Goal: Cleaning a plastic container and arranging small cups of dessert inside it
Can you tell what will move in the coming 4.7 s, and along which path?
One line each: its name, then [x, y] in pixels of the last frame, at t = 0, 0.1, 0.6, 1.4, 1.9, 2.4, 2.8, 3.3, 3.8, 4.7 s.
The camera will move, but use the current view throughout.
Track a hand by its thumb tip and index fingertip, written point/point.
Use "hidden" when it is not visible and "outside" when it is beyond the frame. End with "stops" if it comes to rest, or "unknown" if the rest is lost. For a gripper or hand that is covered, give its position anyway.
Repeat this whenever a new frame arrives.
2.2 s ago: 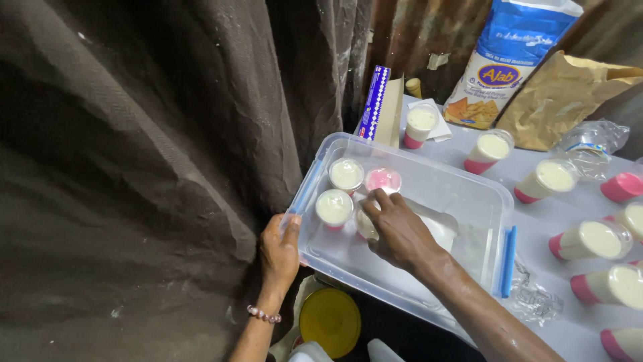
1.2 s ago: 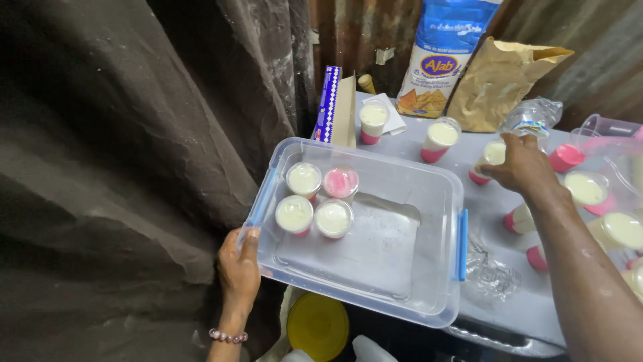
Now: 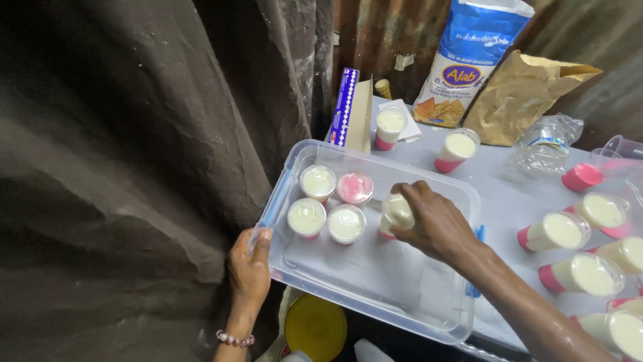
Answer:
pink and white dessert cup: [397, 214] [389, 222] [383, 228] stops
pink and white dessert cup: [555, 232] [555, 232] [555, 232] [545, 231] [505, 215] [416, 215] [408, 207] [405, 204] [421, 226] [376, 277]
right hand: [393, 234]/[395, 194] [386, 239]/[388, 201] [373, 252]/[384, 205] [542, 246]/[555, 208] [494, 241]/[500, 183] [424, 234]/[416, 198] [414, 229]/[405, 194] [409, 222]/[404, 193] [442, 233]/[422, 210] [376, 296]/[385, 258]

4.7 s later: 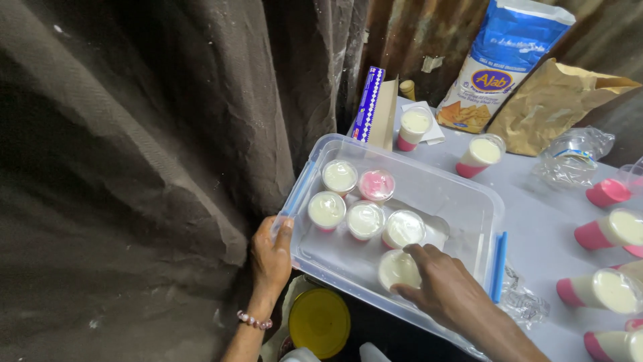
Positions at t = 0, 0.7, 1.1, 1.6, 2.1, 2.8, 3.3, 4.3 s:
pink and white dessert cup: [399, 270] [348, 262] [341, 260] [361, 266] [365, 262] [342, 245] [335, 248] [328, 240]
left hand: [288, 222]/[291, 222] [290, 223]/[293, 226] [290, 222]/[292, 224] [306, 226]/[286, 203] [359, 269]/[349, 232] [344, 262]/[340, 228] [336, 258]/[340, 226] [325, 249]/[327, 224]
right hand: [395, 291]/[406, 254] [362, 265]/[342, 237] [359, 273]/[333, 229] [372, 282]/[356, 247] [377, 284]/[371, 255] [346, 267]/[348, 235] [338, 265]/[339, 227] [342, 251]/[333, 223]

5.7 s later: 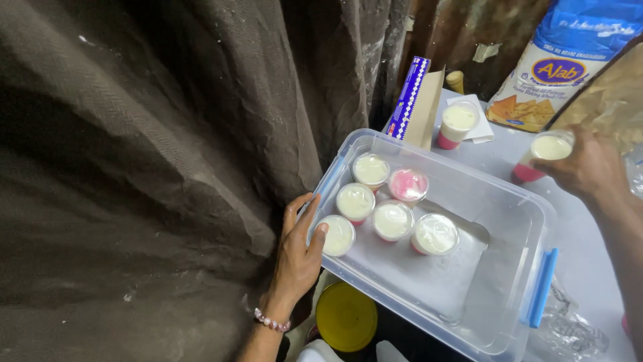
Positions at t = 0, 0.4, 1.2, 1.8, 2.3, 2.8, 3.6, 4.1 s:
clear plastic container with blue latches: [430, 244] [424, 243] [421, 242] [424, 240] [427, 230] [424, 233] [429, 243] [422, 241]
pink and white dessert cup: [543, 156] [559, 183] [382, 267] [373, 256] stops
pink and white dessert cup: [456, 125] [456, 125] [456, 125] [456, 125] [454, 121] [505, 121] [415, 286] [416, 279]
left hand: [322, 224]/[318, 196] [315, 221]/[316, 196] [315, 220]/[316, 196] [316, 220]/[317, 195] [318, 215]/[319, 191] [320, 220]/[316, 195] [351, 254]/[327, 188] [350, 233]/[327, 192]
right hand: [531, 161]/[568, 131] [558, 212]/[584, 141] [398, 290]/[366, 254] [404, 225]/[392, 184] [447, 131]/[464, 88] [493, 154]/[507, 95] [432, 308]/[400, 266] [508, 267]/[510, 219]

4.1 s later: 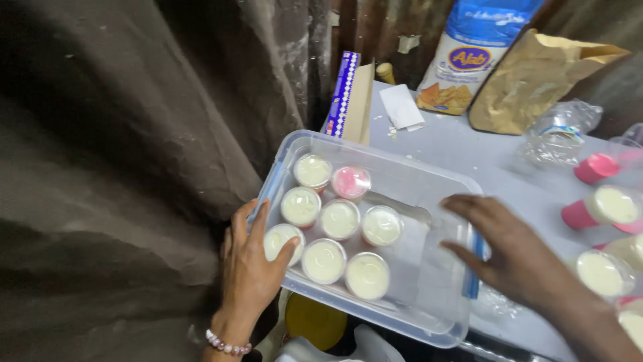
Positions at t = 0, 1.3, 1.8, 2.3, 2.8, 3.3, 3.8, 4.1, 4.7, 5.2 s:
pink and white dessert cup: [599, 274] [430, 202] [407, 198] [392, 192] [386, 190] stops
pink and white dessert cup: [627, 249] [627, 249] [627, 249] [627, 249] [627, 249] [629, 253] [623, 254] [449, 267] [403, 286] [410, 287]
right hand: [444, 249]/[440, 204] [436, 223]/[417, 175] [408, 223]/[416, 185] [409, 213]/[409, 186] [444, 203]/[456, 167] [614, 255]/outside [598, 269]/[624, 212] [453, 306]/[443, 236] [408, 310]/[393, 264] [499, 213]/[508, 211]

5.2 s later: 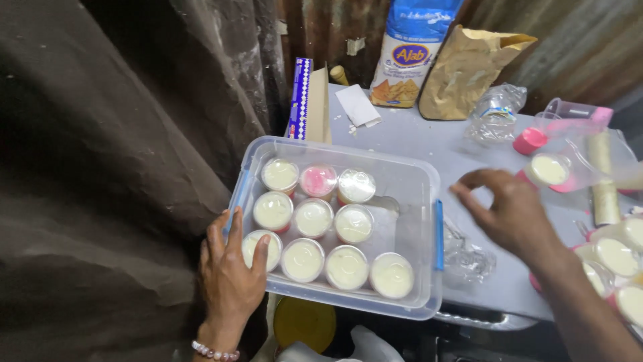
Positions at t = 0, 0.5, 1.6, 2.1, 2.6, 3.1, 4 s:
pink and white dessert cup: [544, 171] [531, 173] [386, 222] [382, 222] [382, 225] [388, 231] [388, 231]
pink and white dessert cup: [583, 278] [583, 278] [583, 278] [583, 278] [583, 278] [583, 278] [548, 228]
right hand: [454, 191]/[462, 189] [522, 177]/[553, 156] [382, 245]/[384, 206] [372, 237]/[378, 206] [367, 239]/[389, 219] [433, 196]/[436, 178] [542, 254]/[550, 205]

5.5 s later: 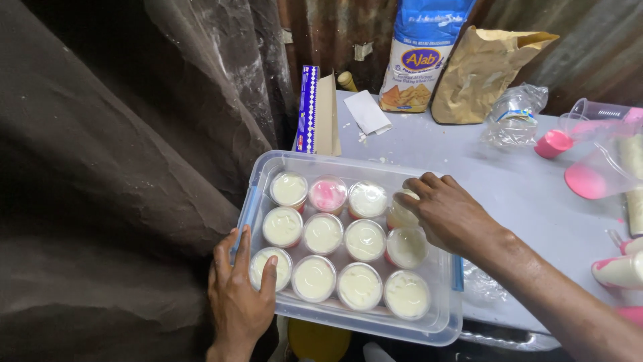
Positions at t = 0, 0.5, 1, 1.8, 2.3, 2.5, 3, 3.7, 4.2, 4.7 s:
left hand: [273, 259]/[245, 225] [274, 261]/[247, 226] [317, 254]/[292, 220] [411, 267]/[404, 234] [406, 264]/[407, 229] [406, 266]/[405, 229] [412, 263]/[411, 212] [248, 244]/[236, 216] [253, 239]/[235, 215] outside
right hand: [425, 218]/[399, 200] [415, 221]/[397, 195] [431, 216]/[396, 202] [419, 224]/[401, 202] [420, 224]/[404, 202] [425, 222]/[405, 203] [443, 213]/[438, 177] [453, 312]/[431, 318] [464, 326]/[442, 318] outside

